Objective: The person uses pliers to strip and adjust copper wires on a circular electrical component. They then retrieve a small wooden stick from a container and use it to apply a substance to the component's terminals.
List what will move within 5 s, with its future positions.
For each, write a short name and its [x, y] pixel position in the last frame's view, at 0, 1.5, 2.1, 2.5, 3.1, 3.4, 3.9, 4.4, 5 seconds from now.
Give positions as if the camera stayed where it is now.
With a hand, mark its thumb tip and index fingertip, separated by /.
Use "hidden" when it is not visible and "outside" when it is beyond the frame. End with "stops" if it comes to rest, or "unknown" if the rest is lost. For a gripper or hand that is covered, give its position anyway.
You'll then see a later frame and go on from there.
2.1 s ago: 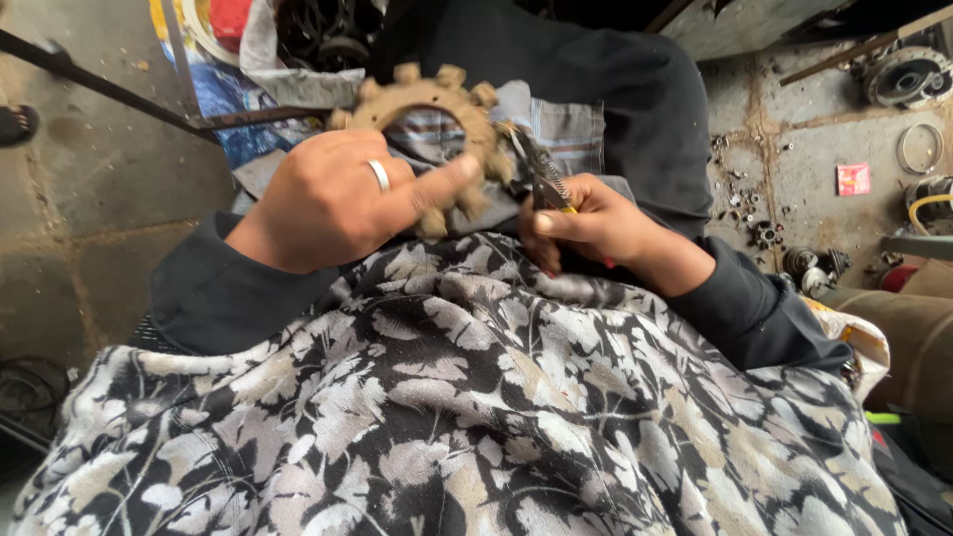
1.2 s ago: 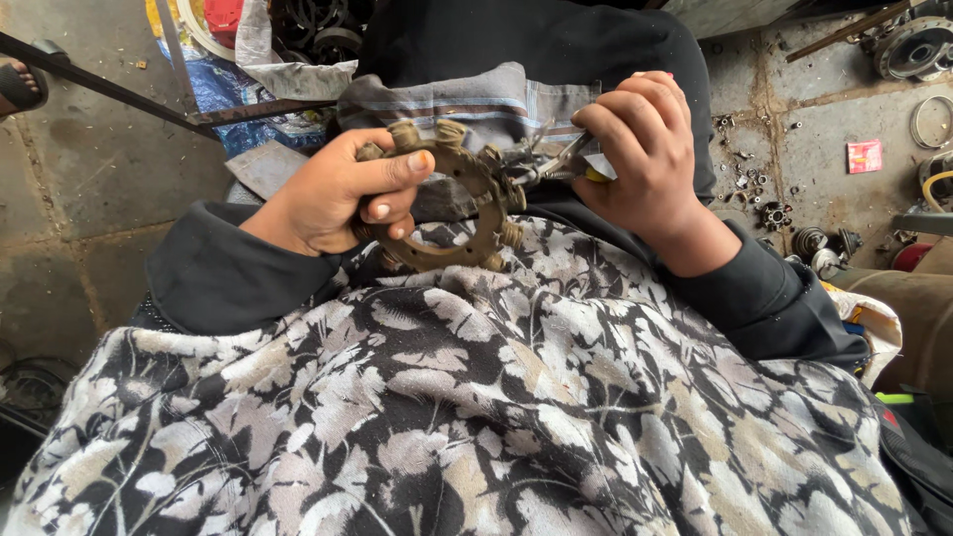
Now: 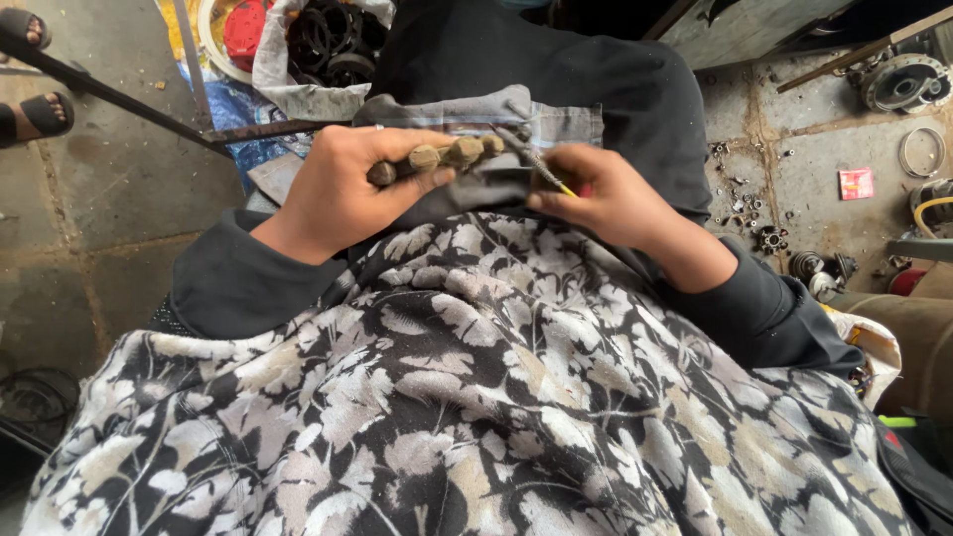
ring-shaped stator with coils: [435, 155] [434, 169] [432, 182] [433, 169] [440, 174] [408, 141] [424, 140] [434, 157] [426, 169]
red and yellow handled pliers: [548, 174] [535, 186] [536, 197] [542, 196] [537, 193] [561, 190] [538, 170] [544, 194] [535, 203]
left hand: [445, 176]/[451, 138] [439, 167]/[440, 153] [433, 192]/[440, 174] [410, 165]/[426, 150] [445, 196]/[438, 159] [393, 146]/[385, 123] [423, 153]/[417, 130] [423, 200]/[450, 172] [431, 221]/[463, 191]
right hand: [532, 205]/[536, 181] [542, 199]/[533, 171] [545, 212]/[530, 183] [540, 230]/[527, 231] [530, 210]/[522, 231] [543, 221]/[530, 203] [531, 189]/[515, 201] [544, 222]/[529, 236] [532, 241]/[538, 241]

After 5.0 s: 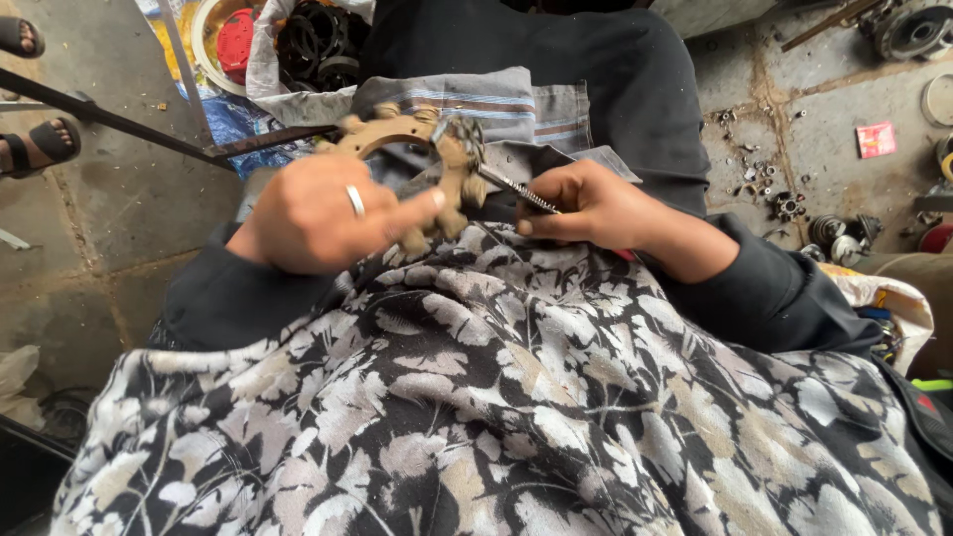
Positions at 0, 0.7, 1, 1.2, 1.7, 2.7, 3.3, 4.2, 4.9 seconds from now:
ring-shaped stator with coils: [405, 171] [427, 160] [421, 155] [410, 152] [422, 181] [426, 195] [404, 145] [405, 140] [427, 157]
red and yellow handled pliers: [527, 195] [524, 168] [538, 156] [572, 140] [537, 152] [541, 182] [565, 161] [556, 144] [553, 157]
left hand: [416, 222]/[443, 190] [389, 138]/[399, 146] [388, 146]/[398, 131] [381, 147]/[385, 125] [409, 180]/[423, 162] [422, 223]/[422, 183] [402, 147]/[400, 125] [375, 135]/[384, 108] [383, 127]/[389, 133]
right hand: [527, 233]/[533, 233] [507, 195]/[514, 187] [527, 185]/[524, 193] [553, 162]/[559, 134] [558, 158]/[536, 118] [535, 220]/[516, 183] [558, 179]/[549, 138] [524, 165]/[527, 122] [507, 113]/[489, 122]

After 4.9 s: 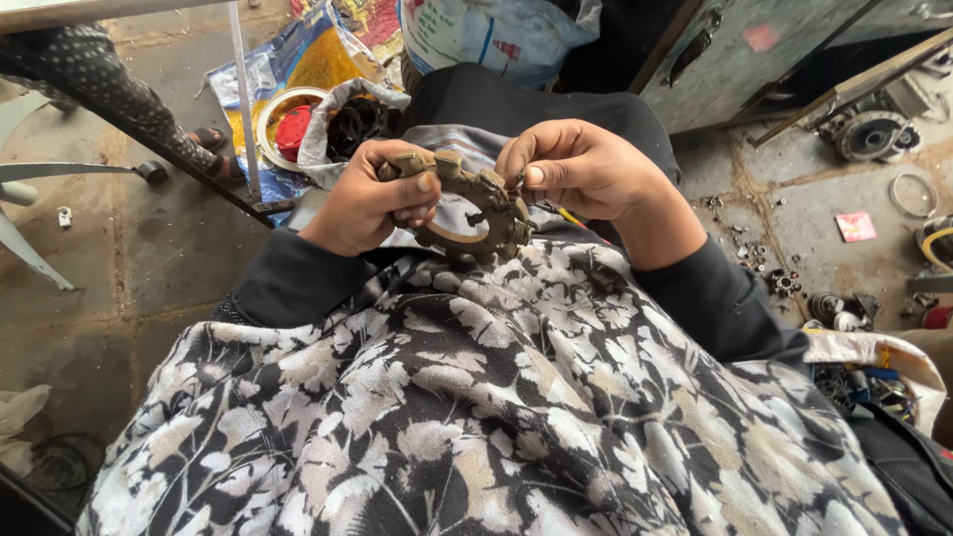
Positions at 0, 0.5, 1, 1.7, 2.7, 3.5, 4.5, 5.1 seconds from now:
ring-shaped stator with coils: [462, 205] [450, 194] [451, 195] [443, 185] [437, 174] [440, 187] [433, 184] [431, 183]
strand of copper wire: [517, 191] [495, 164] [514, 167] [527, 110] [511, 133] [529, 147] [541, 139] [536, 132]
left hand: [428, 179]/[431, 185] [410, 172]/[421, 165] [415, 173]/[422, 167] [427, 165]/[430, 156] [412, 152]/[424, 149] [420, 162]/[426, 160] [428, 175]/[430, 158] [424, 167]/[428, 159]
right hand: [534, 170]/[518, 178] [495, 157]/[478, 172] [526, 139]/[515, 150] [539, 119]/[538, 92] [522, 140]/[519, 121] [535, 164]/[510, 118] [557, 138]/[538, 122] [542, 157]/[545, 120]

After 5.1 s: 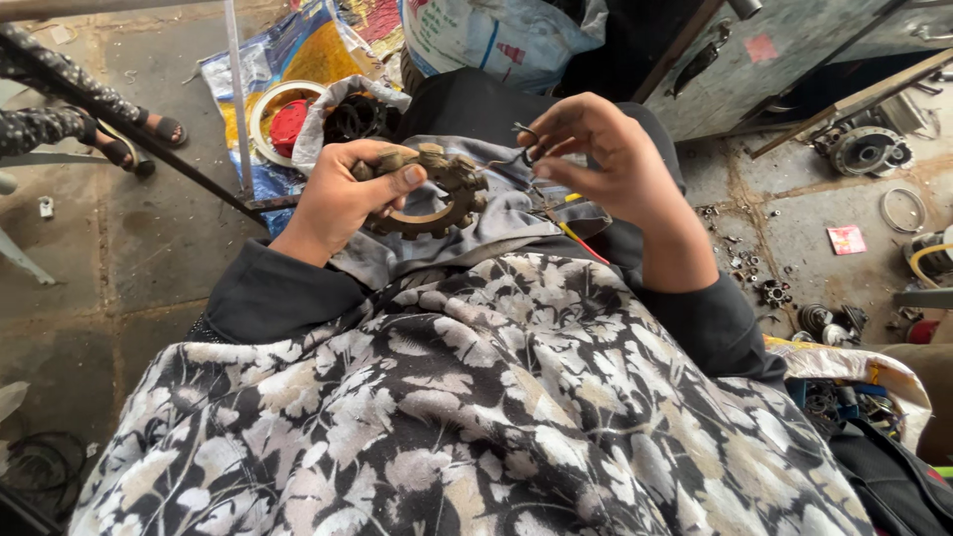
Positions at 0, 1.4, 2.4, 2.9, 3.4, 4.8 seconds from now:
ring-shaped stator with coils: [423, 192] [427, 179] [465, 218] stops
strand of copper wire: [529, 144] [517, 166] [514, 179] [500, 179] [499, 189] [480, 146]
left hand: [416, 176]/[420, 168] [428, 168]/[424, 159] [489, 195]/[502, 183] [479, 196]/[490, 190] [488, 201]/[489, 176] [466, 130]/[466, 125]
right hand: [534, 168]/[538, 132] [521, 158]/[507, 156] [524, 172]/[511, 128] [517, 187]/[508, 167] [509, 194]/[506, 184] [501, 228]/[490, 212]

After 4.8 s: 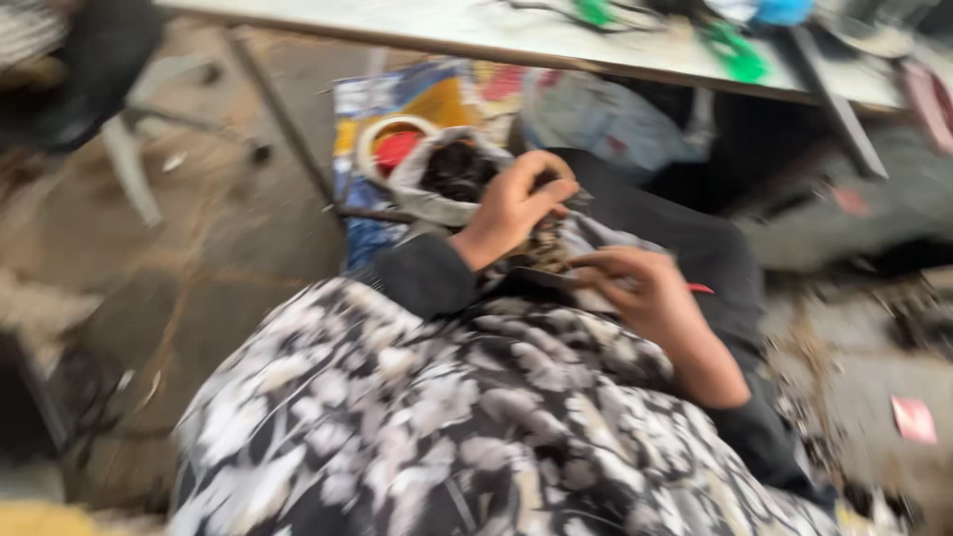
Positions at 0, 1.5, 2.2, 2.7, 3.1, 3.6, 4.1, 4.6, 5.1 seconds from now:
strand of copper wire: [575, 201] [582, 218] [587, 223] [586, 225] [585, 226] [582, 225] [582, 216] [583, 220] [576, 212]
left hand: [567, 185]/[567, 181] [569, 227]/[576, 221] [587, 235]/[585, 211] [584, 235]/[581, 221] [587, 248]/[582, 221] [580, 243]/[576, 221] [585, 237]/[579, 220] [579, 237]/[580, 222] [574, 231]/[570, 218]
right hand: [578, 275]/[570, 259] [589, 227]/[589, 210] [593, 221]/[589, 215] [591, 242]/[588, 216] [592, 236]/[591, 213] [590, 237]/[591, 214] [585, 235]/[587, 205] [581, 236]/[582, 203] [584, 221]/[578, 199]

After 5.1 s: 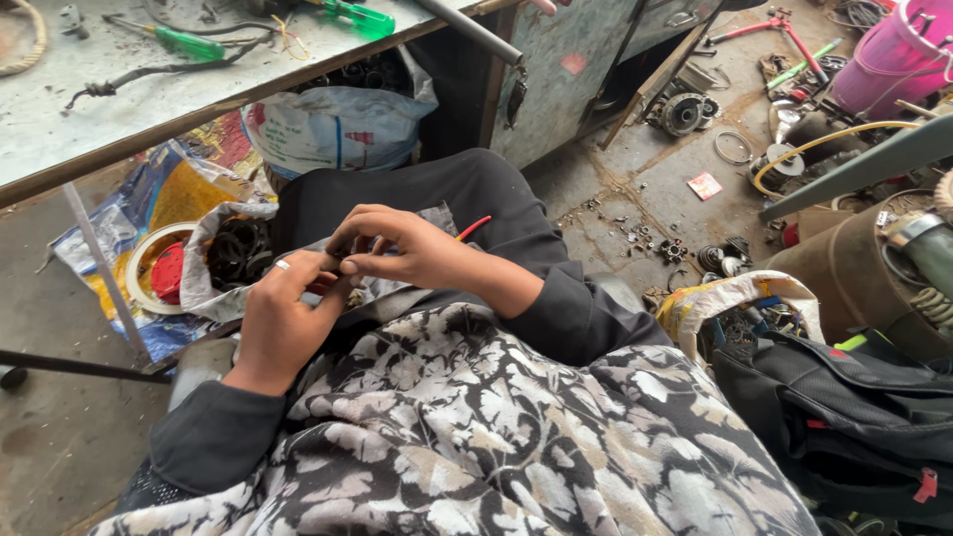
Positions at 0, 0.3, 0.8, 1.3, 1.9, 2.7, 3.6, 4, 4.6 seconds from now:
strand of copper wire: [338, 262] [339, 250] [378, 253] [363, 238] [354, 252] [358, 244] [351, 241] [352, 248] [354, 253]
left hand: [350, 278]/[338, 270] [341, 280]/[341, 259] [366, 274]/[357, 261] [346, 254]/[342, 248] [349, 263]/[343, 248] [347, 258]/[348, 241] [341, 253]/[334, 247] [342, 259]/[338, 248] [341, 283]/[341, 269]
right hand: [346, 268]/[332, 249] [356, 251]/[348, 243] [375, 223]/[375, 227] [373, 221]/[373, 221] [361, 248]/[354, 229] [375, 258]/[356, 227] [364, 255]/[363, 233] [363, 255]/[350, 225] [368, 257]/[351, 231]

